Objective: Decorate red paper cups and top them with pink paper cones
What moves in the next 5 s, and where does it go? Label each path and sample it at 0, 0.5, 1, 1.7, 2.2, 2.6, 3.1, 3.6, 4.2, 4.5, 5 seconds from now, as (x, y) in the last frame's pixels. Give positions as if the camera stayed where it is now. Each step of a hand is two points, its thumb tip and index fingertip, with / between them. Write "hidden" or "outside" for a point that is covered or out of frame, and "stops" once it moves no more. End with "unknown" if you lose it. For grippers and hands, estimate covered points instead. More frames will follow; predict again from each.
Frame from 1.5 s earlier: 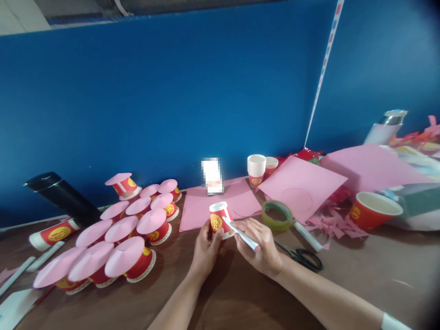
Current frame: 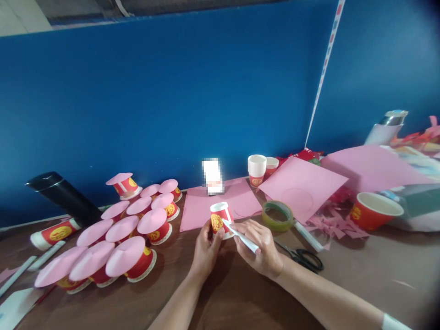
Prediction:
red paper cup: (221, 220) (221, 220) (221, 220) (215, 216) (214, 215) (212, 215) (216, 214) (215, 216) (218, 217) (218, 216) (224, 218)
white marker pen: (241, 237) (241, 237) (241, 239) (244, 223) (239, 227) (237, 228) (235, 229) (238, 226) (239, 230) (240, 228) (241, 223)
left hand: (223, 229)/(221, 220) (224, 229)/(221, 219) (223, 229)/(220, 219) (209, 225)/(210, 216) (205, 224)/(208, 216) (204, 225)/(207, 216) (217, 224)/(214, 214) (217, 225)/(218, 220) (219, 226)/(220, 223) stops
right hand: (239, 238)/(230, 229) (238, 238)/(228, 229) (238, 239)/(228, 232) (240, 228)/(232, 217) (237, 232)/(227, 220) (235, 234)/(226, 222) (236, 237)/(225, 224) (231, 236)/(229, 226) (234, 234)/(230, 234) (236, 234)/(231, 233) (233, 233)/(234, 215)

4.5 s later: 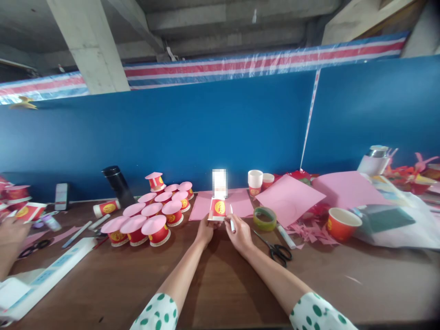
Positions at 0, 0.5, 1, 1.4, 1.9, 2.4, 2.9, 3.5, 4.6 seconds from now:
red paper cup: (217, 209) (222, 211) (214, 209) (219, 213) (226, 219) (226, 218) (226, 219) (225, 219) (234, 205)
white marker pen: (232, 219) (234, 217) (234, 214) (236, 217) (238, 219) (238, 219) (237, 220) (237, 220) (245, 207)
left hand: (218, 216)/(219, 216) (218, 217)/(219, 215) (214, 215)/(215, 214) (216, 219)/(218, 216) (219, 224)/(222, 220) (219, 225)/(222, 219) (218, 225)/(222, 219) (218, 226)/(222, 220) (219, 219)/(220, 216)
right hand: (228, 223)/(225, 222) (227, 224)/(230, 210) (228, 217)/(228, 213) (232, 215)/(230, 217) (233, 215)/(231, 216) (232, 215)/(231, 217) (232, 216)/(231, 216) (230, 216)/(230, 214) (239, 203)/(239, 203)

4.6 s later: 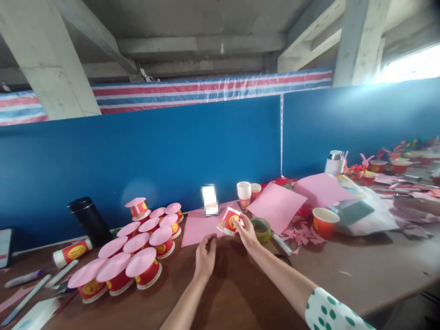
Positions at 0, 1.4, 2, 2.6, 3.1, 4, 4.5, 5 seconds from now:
red paper cup: (230, 221) (214, 225) stops
white marker pen: (241, 221) (234, 227) (228, 234) stops
right hand: (235, 218)/(234, 217) (231, 230)/(226, 222) (227, 235)/(222, 230) stops

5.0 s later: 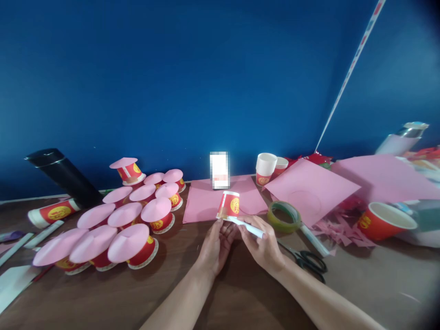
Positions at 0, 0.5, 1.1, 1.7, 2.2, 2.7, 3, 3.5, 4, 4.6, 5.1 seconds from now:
left hand: (223, 218)/(229, 215) (223, 219)/(228, 216) (224, 219)/(228, 217) (224, 219)/(230, 215) (224, 218)/(229, 216) (229, 220)/(231, 217) (232, 222)/(234, 217) stops

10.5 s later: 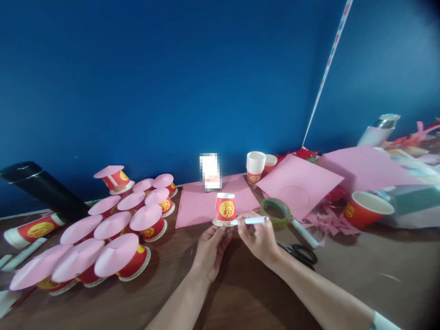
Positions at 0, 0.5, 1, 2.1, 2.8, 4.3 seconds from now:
red paper cup: (225, 209) (224, 209) (225, 209) (225, 209) (229, 211) (233, 214)
left hand: (225, 225)/(228, 224) (227, 226)/(229, 222) (227, 226)/(229, 223) (227, 227)/(227, 224) (222, 229)/(219, 224) (232, 233)/(229, 227)
right hand: (241, 221)/(238, 223) (239, 222)/(237, 224) (241, 220)/(239, 222) (242, 220)/(240, 223) (242, 212)/(241, 203) (240, 217)/(241, 206)

